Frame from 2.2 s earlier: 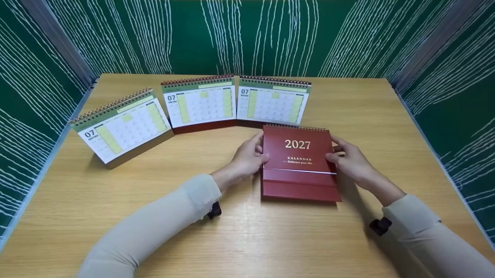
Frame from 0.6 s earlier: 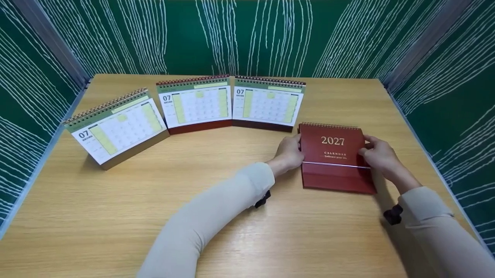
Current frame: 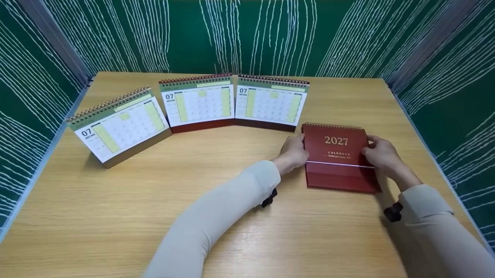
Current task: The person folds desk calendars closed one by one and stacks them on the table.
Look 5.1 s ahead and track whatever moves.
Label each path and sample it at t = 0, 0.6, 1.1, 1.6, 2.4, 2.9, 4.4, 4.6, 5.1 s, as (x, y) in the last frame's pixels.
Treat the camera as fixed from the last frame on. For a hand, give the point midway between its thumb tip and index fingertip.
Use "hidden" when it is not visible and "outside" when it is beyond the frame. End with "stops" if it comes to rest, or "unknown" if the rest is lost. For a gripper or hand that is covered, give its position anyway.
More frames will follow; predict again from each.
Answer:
left hand: (316, 142) (316, 144) (316, 146) (303, 136) (264, 108) (246, 101) (252, 101) stops
right hand: (376, 141) (375, 141) (375, 141) (378, 137) (361, 108) (346, 96) (319, 88) stops

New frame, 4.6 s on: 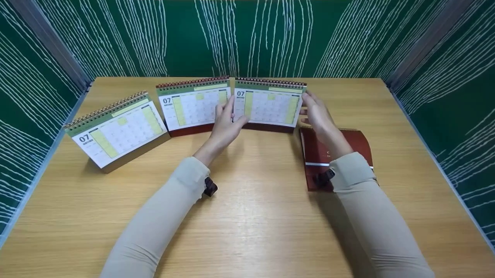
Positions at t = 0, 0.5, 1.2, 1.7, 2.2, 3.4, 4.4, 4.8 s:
right hand: (314, 89) (315, 89) (314, 90) (314, 89) (312, 88) (317, 72) (322, 60) (325, 59)

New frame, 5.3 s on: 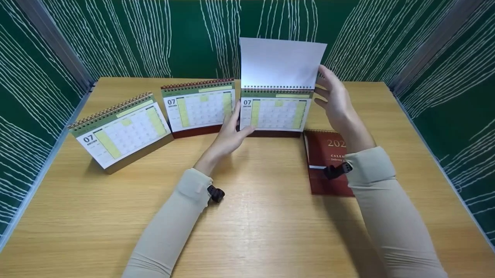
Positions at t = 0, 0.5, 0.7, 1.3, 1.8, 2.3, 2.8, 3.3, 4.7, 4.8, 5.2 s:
right hand: (332, 65) (336, 71) (333, 77) (334, 88) (331, 95) (329, 99) (326, 102) (325, 103) (321, 105) stops

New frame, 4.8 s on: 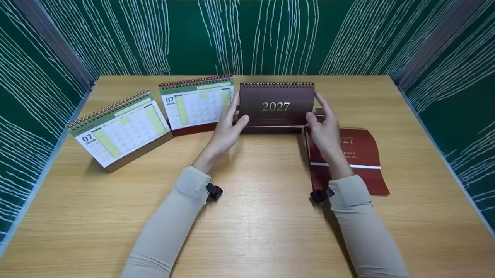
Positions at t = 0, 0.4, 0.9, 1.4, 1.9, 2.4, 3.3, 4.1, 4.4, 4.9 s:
dark brown 2027 desk calendar: (276, 109) (276, 108) (276, 109) (275, 112) (275, 112) (274, 113) (272, 116) (268, 118) stops
left hand: (252, 101) (251, 97) (251, 95) (250, 95) (250, 98) (248, 97) (248, 99) (244, 99) stops
right hand: (322, 100) (320, 97) (323, 95) (322, 95) (321, 97) (321, 98) (319, 98) (315, 99) stops

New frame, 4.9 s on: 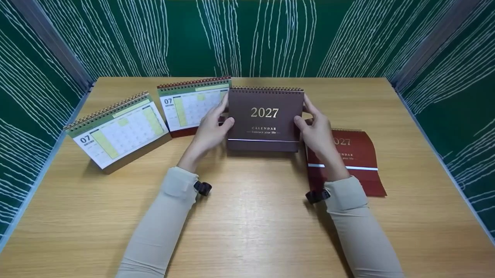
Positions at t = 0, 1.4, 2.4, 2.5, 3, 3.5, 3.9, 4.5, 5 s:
dark brown 2027 desk calendar: (265, 120) (258, 131) (255, 139) (255, 140) (256, 144) (256, 149) (256, 152) (256, 157) (256, 159)
left hand: (240, 103) (235, 110) (234, 116) (234, 117) (234, 121) (235, 125) (236, 128) (239, 137) (238, 141)
right hand: (309, 103) (302, 108) (298, 114) (297, 115) (296, 120) (294, 124) (296, 128) (295, 133) (293, 135)

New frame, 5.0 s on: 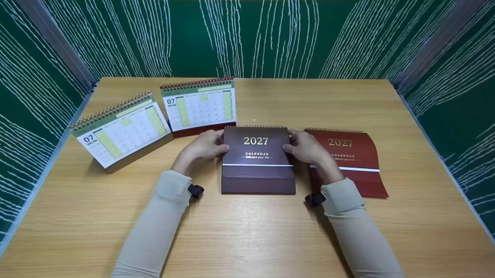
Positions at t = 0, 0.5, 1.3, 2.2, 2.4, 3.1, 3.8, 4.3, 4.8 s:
left hand: (240, 142) (239, 145) (237, 148) (239, 123) (245, 121) (254, 135) (258, 143) stops
right hand: (295, 136) (294, 138) (295, 139) (296, 128) (291, 125) (275, 138) (273, 145) stops

